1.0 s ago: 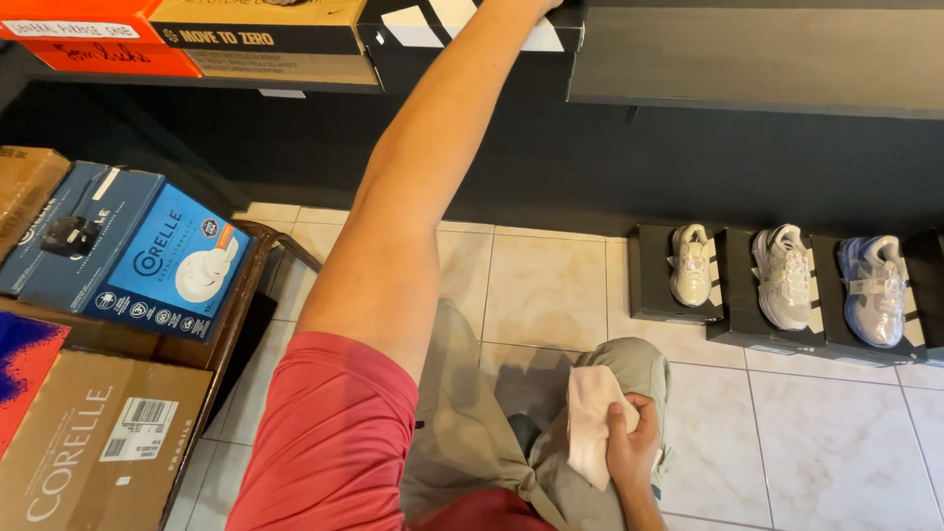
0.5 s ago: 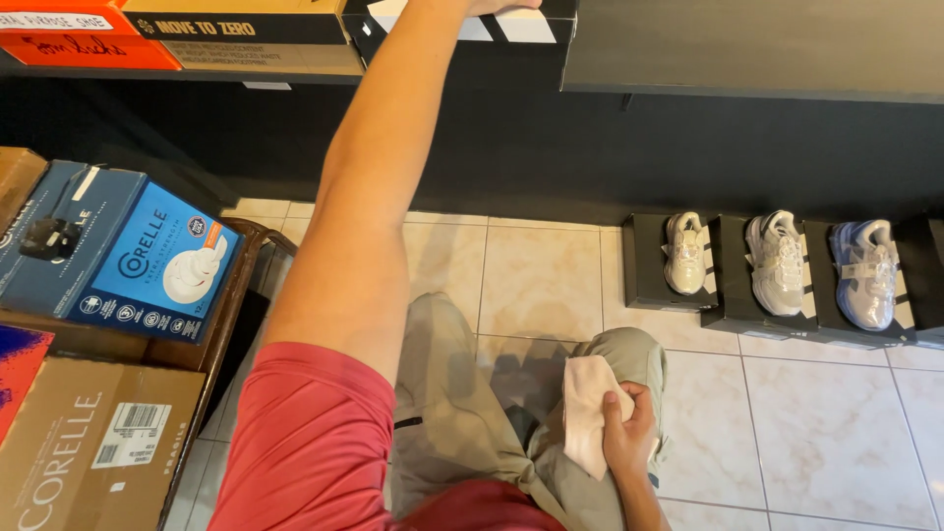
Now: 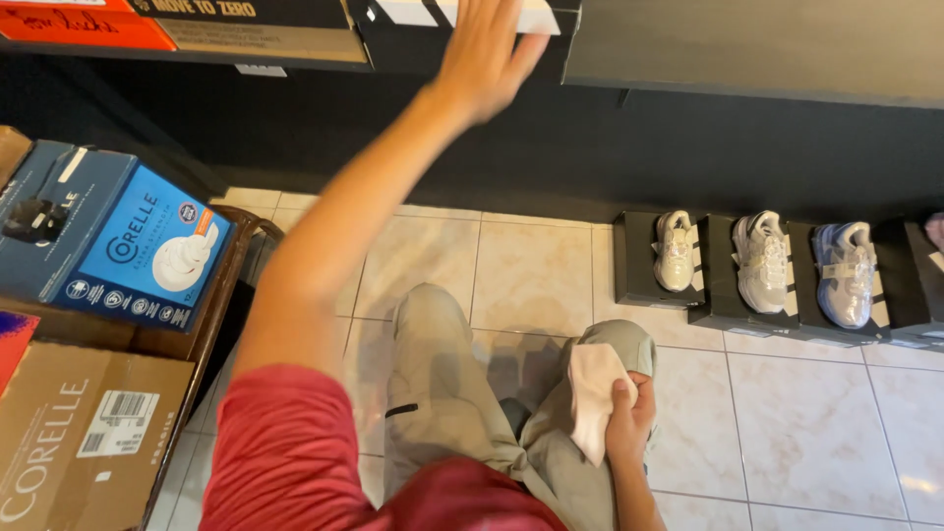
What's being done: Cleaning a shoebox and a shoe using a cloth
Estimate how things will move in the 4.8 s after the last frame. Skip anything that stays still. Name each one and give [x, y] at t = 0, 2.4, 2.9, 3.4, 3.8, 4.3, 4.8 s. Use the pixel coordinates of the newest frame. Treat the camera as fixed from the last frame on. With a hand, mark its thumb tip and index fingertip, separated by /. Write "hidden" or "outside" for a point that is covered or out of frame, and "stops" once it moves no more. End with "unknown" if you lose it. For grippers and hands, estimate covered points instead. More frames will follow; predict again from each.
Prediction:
pale pink cloth: [594, 395] hidden hidden hidden [593, 321] outside [641, 48]
left hand: [542, 35]/outside [402, 341]/[383, 320] [420, 111]/[384, 73] outside outside outside outside

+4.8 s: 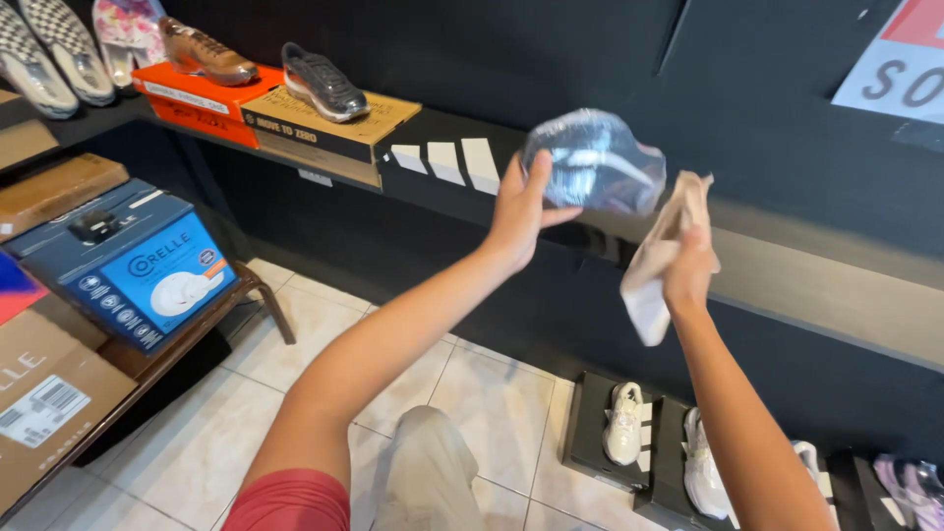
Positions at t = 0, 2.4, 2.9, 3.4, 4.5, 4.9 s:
pale pink cloth: [661, 258] hidden hidden [714, 506] [608, 514] [795, 476]
lilac sneaker with pink stripes: [593, 165] hidden hidden [462, 171] hidden hidden
cream sneaker with pale pink midsole: [625, 422] [529, 210] [581, 404] [631, 518] [638, 423] [664, 458]
left hand: [543, 148]/[543, 142] [549, 227]/[503, 216] [584, 412]/[569, 405] outside/[598, 478] [622, 433]/[601, 410] [629, 448]/[642, 423]

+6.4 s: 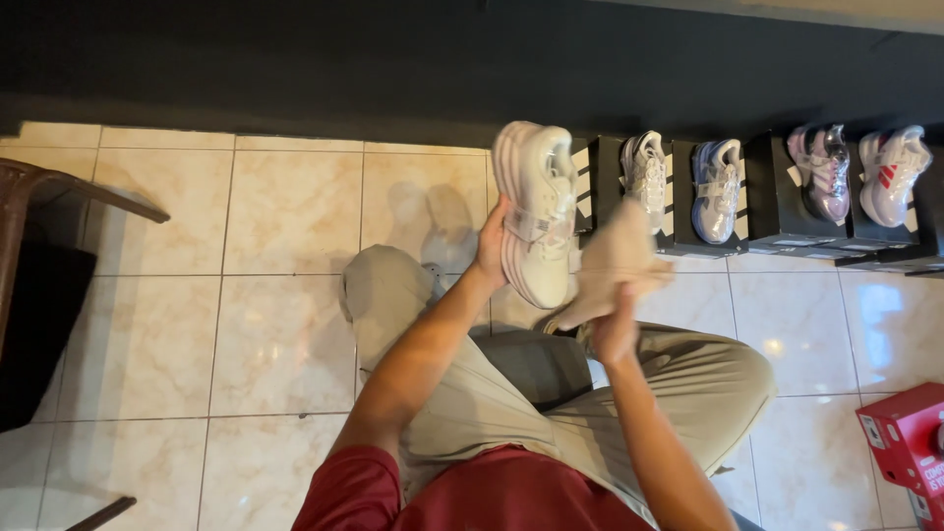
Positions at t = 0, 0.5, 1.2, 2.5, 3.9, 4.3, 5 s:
pale pink cloth: [617, 265] [557, 244] [579, 196] [572, 206] [589, 217] [601, 202] [547, 225]
cream sneaker with pale pink midsole: [535, 214] [540, 202] [547, 251] [542, 277] [545, 275] [548, 252] [527, 199]
left hand: [500, 197]/[536, 191] [513, 204]/[552, 212] [532, 211]/[562, 222] [546, 243]/[550, 249] [544, 238]/[550, 241] [532, 234]/[545, 232] [505, 211]/[503, 206]
right hand: [631, 277]/[607, 274] [549, 290]/[570, 237] [574, 250]/[594, 209] [547, 244]/[551, 206] [567, 262]/[569, 241] [601, 209]/[588, 202] [514, 270]/[515, 234]

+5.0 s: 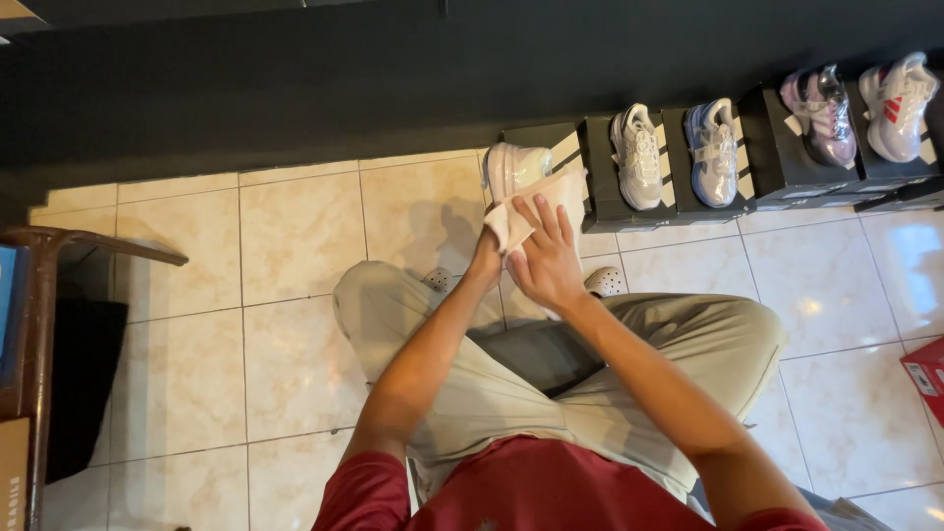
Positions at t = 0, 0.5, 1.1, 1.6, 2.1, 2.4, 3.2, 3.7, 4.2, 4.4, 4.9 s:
pale pink cloth: [537, 207] [560, 195] [554, 219] [597, 248] [591, 275] [551, 285] [549, 246] [553, 249] [556, 253] [565, 260] [547, 269]
cream sneaker with pale pink midsole: [518, 184] [536, 258] [533, 264] [555, 244] [552, 228] [534, 207] [541, 190] [548, 193] [552, 194] [549, 201] [555, 207]
left hand: [496, 199]/[496, 195] [533, 215]/[529, 205] [532, 232]/[535, 221] [530, 233]/[547, 229] [520, 217]/[539, 218] [507, 215]/[512, 206] [530, 217]/[514, 195] [534, 216]/[513, 191] [536, 219]/[519, 194] [533, 221]/[517, 197] [532, 218]/[524, 203]
right hand: [510, 255]/[507, 220] [554, 218]/[557, 195] [542, 226]/[546, 187] [598, 208]/[580, 200] [587, 252]/[585, 251] [540, 281]/[564, 268] [547, 226]/[577, 216] [566, 218]/[572, 222] [563, 227]/[575, 234] [545, 272]/[547, 261] [528, 297]/[537, 287]

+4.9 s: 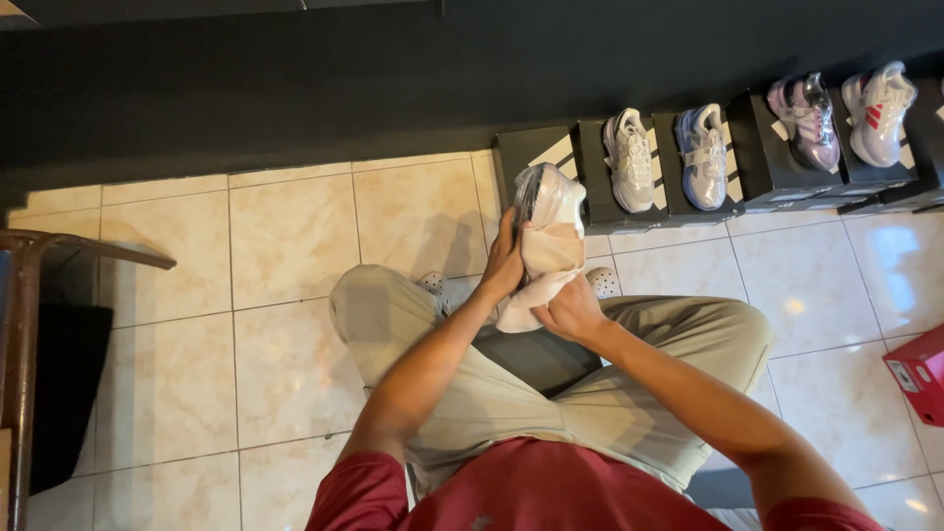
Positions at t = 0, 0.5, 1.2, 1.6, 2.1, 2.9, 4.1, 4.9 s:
pale pink cloth: [543, 271] [556, 227] [548, 253] [570, 290] [558, 265] [614, 235] [527, 249] [541, 289]
cream sneaker with pale pink midsole: [549, 209] [533, 203] [530, 199] [548, 233] [547, 214] [543, 242] [512, 192] [522, 206]
left hand: [527, 221]/[518, 206] [531, 225]/[517, 203] [514, 211]/[509, 198] [518, 218]/[525, 200] [538, 225]/[519, 208] [524, 221]/[543, 221] [490, 193]/[528, 200] [480, 198]/[527, 202]
right hand: [524, 300]/[533, 289] [543, 242]/[542, 223] [534, 276]/[532, 259] [559, 264]/[560, 248] [549, 249]/[577, 238] [602, 220]/[600, 209] [511, 281]/[509, 248] [542, 291]/[552, 266]

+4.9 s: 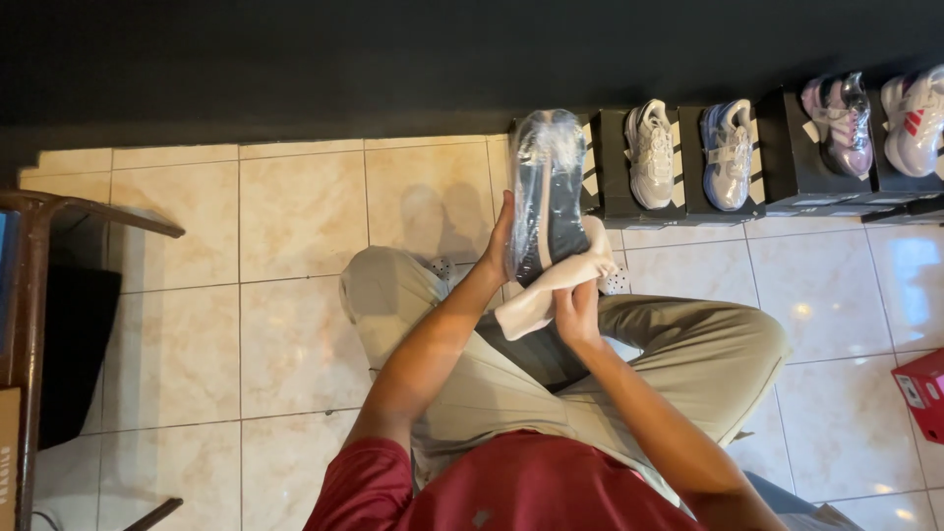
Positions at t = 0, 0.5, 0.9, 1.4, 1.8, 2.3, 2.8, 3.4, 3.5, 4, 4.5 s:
pale pink cloth: [558, 283] [574, 282] [587, 286] [592, 244] [607, 234] [579, 252] [567, 263] [667, 205] [625, 172] [620, 203] [577, 281]
cream sneaker with pale pink midsole: [547, 198] [559, 201] [570, 207] [573, 199] [593, 197] [577, 193] [547, 192] [592, 209] [573, 205] [576, 195] [567, 203]
left hand: [506, 186]/[552, 193] [536, 209]/[535, 203] [556, 214]/[531, 196] [572, 235]/[542, 195] [583, 257]/[555, 198] [573, 242]/[545, 191] [546, 203]/[519, 186] [574, 258]/[547, 195] [581, 275]/[552, 196] [584, 273]/[547, 194] [556, 233]/[530, 194]
right hand: [559, 286]/[571, 261] [576, 281]/[588, 264] [578, 292]/[591, 273] [584, 253]/[589, 245] [590, 232]/[598, 234] [582, 237]/[590, 241] [559, 266]/[566, 277] [650, 192]/[662, 162] [640, 180]/[641, 153] [626, 204]/[616, 190] [579, 275]/[576, 262]

